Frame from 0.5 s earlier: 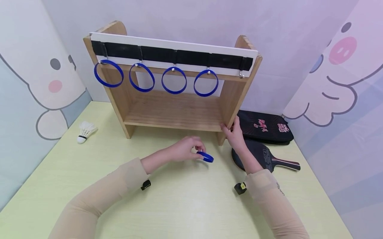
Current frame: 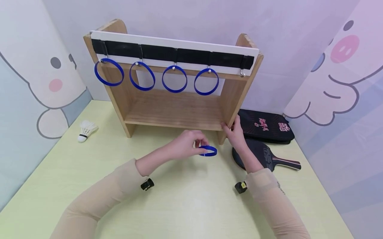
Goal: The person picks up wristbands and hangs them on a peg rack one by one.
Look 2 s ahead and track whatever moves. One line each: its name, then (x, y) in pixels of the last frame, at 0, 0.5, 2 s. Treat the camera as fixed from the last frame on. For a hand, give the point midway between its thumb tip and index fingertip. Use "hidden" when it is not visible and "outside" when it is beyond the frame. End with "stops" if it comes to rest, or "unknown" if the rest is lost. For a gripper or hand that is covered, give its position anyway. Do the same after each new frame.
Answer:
blue wristband: (208, 151) (211, 141) (240, 81)
left hand: (208, 151) (210, 139) (230, 86)

